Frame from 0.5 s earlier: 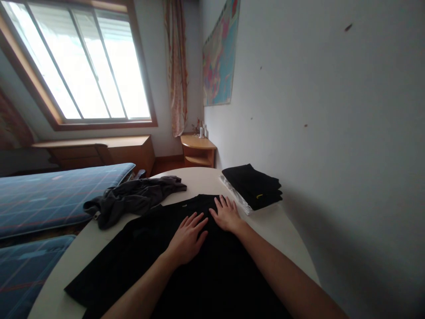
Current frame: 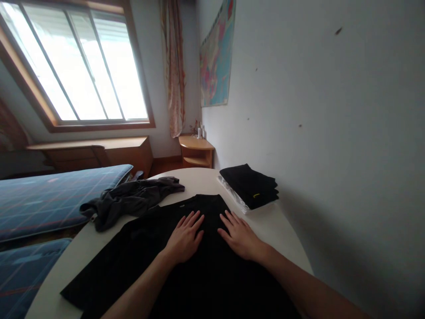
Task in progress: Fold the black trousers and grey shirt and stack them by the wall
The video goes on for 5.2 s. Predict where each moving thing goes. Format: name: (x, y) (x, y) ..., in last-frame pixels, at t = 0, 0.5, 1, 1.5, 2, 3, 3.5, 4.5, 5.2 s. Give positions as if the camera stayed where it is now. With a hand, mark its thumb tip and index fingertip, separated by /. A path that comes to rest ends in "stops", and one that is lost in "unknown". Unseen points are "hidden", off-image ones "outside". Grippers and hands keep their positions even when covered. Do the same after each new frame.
black Nike T-shirt: (187, 264) (186, 266) (182, 267) (177, 269) (176, 270) (174, 267) (188, 244) (194, 248) (192, 251)
left hand: (202, 231)/(205, 216) (198, 229)/(203, 216) (197, 223)/(199, 207) (191, 218)/(189, 210) (189, 218)/(189, 210) (155, 207)/(155, 205) (165, 178)/(172, 174) (201, 219)/(196, 206) (202, 221)/(208, 212)
right hand: (219, 229)/(221, 216) (234, 224)/(236, 227) (218, 243)/(211, 234) (212, 261)/(206, 248) (205, 257)/(201, 254) (211, 265)/(207, 242) (209, 221)/(210, 206) (239, 250)/(240, 243) (248, 318)/(226, 265)

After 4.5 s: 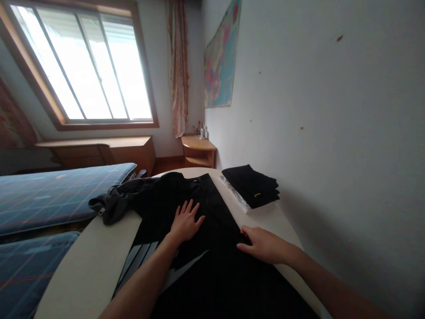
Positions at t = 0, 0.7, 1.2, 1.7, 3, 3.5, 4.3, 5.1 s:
black Nike T-shirt: (196, 244) (194, 245) (193, 246) (193, 246) (192, 257) (191, 253) (191, 255) (196, 264)
left hand: (203, 216)/(199, 204) (204, 219)/(210, 210) (204, 219)/(210, 211) (204, 214)/(209, 207) (217, 251)/(220, 226) (220, 254)/(223, 229) (217, 253)/(222, 228) (180, 217)/(177, 207)
right hand: (239, 246)/(240, 240) (246, 306)/(227, 258) (227, 284)/(229, 268) (234, 287)/(239, 290) (222, 225)/(218, 221) (205, 201)/(207, 192) (204, 195)/(211, 191) (210, 199)/(212, 195)

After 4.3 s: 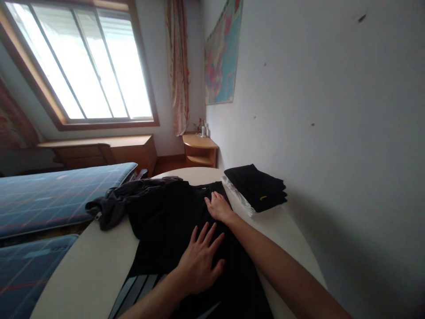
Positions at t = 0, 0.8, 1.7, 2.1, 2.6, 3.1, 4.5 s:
black Nike T-shirt: (193, 264) (198, 274) (205, 272) (206, 275) (206, 277) (208, 277) (210, 276)
left hand: (221, 263)/(225, 235) (180, 222)/(178, 211) (133, 217)/(128, 215) (135, 215)/(126, 205) (135, 216)/(127, 204) (161, 220)/(154, 198) (156, 245)/(164, 241)
right hand: (206, 198)/(213, 193) (213, 203)/(214, 198) (212, 207)/(211, 203) (186, 240)/(183, 227) (168, 303)/(151, 273) (177, 233)/(177, 220) (198, 218)/(193, 207)

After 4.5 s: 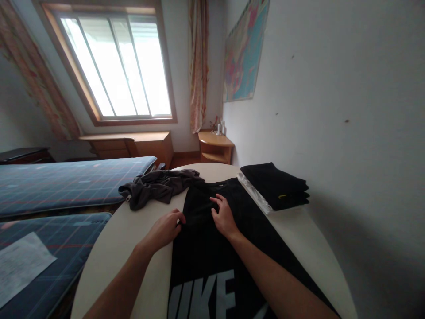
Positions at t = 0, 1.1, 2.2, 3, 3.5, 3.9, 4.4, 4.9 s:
black Nike T-shirt: (224, 261) (224, 253) (223, 254) (235, 253) (244, 254) (244, 252) (231, 239) (226, 232)
left hand: (176, 227)/(183, 225) (183, 220)/(187, 213) (185, 219)/(182, 221) (200, 224)/(202, 211) (225, 242)/(230, 220) (227, 248)/(227, 223) (208, 234)/(206, 222) (187, 247)/(190, 236)
right hand: (214, 209)/(210, 199) (187, 185)/(187, 182) (189, 198)/(194, 189) (195, 196)/(194, 193) (220, 192)/(219, 184) (224, 209)/(221, 197) (215, 196)/(217, 187) (215, 193)/(216, 188)

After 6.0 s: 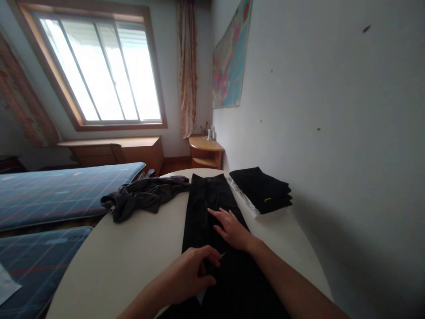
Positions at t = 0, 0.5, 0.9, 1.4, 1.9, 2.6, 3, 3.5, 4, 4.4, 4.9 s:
black Nike T-shirt: (219, 243) (218, 242) (219, 242) (219, 243) (217, 234) (216, 230) stops
left hand: (210, 285)/(220, 266) (204, 278)/(223, 285) (213, 285)/(225, 294) (207, 294)/(223, 256) (200, 275)/(197, 264) (208, 315)/(221, 299) (199, 287)/(204, 283) (189, 236)/(196, 228) (192, 244)/(201, 231) (213, 271)/(217, 278) (210, 272)/(216, 282)
right hand: (216, 227)/(208, 211) (213, 216)/(206, 204) (212, 207)/(208, 203) (212, 225)/(212, 211) (210, 218)/(209, 206) (217, 238)/(209, 234) (221, 243)/(212, 239) outside/(173, 316) outside/(200, 315) (228, 248)/(219, 248) (231, 256)/(223, 256)

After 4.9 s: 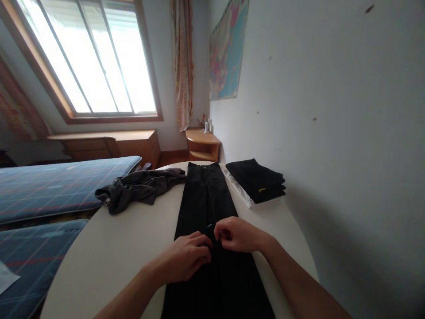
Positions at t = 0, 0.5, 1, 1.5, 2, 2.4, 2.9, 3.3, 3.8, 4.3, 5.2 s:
black Nike T-shirt: (210, 220) (211, 220) (212, 226) (215, 241) (214, 240) (214, 240) (214, 241) (213, 233) (212, 219) stops
left hand: (205, 258)/(211, 266) (211, 264)/(215, 271) (202, 258)/(212, 235) (205, 257)/(217, 236) (203, 259)/(221, 236) (203, 259)/(221, 237) (204, 258)/(221, 236) (206, 241)/(213, 226) (205, 244)/(210, 224) (207, 246)/(210, 223) (192, 308)/(197, 306)
right hand: (226, 243)/(218, 243) (225, 255)/(217, 253) (224, 246)/(215, 243) (218, 234)/(213, 233) (218, 208)/(208, 205) (217, 208)/(207, 204) (214, 207)/(207, 200) (205, 216)/(206, 203) (204, 197)/(205, 188) (207, 218)/(210, 207) outside/(222, 287)

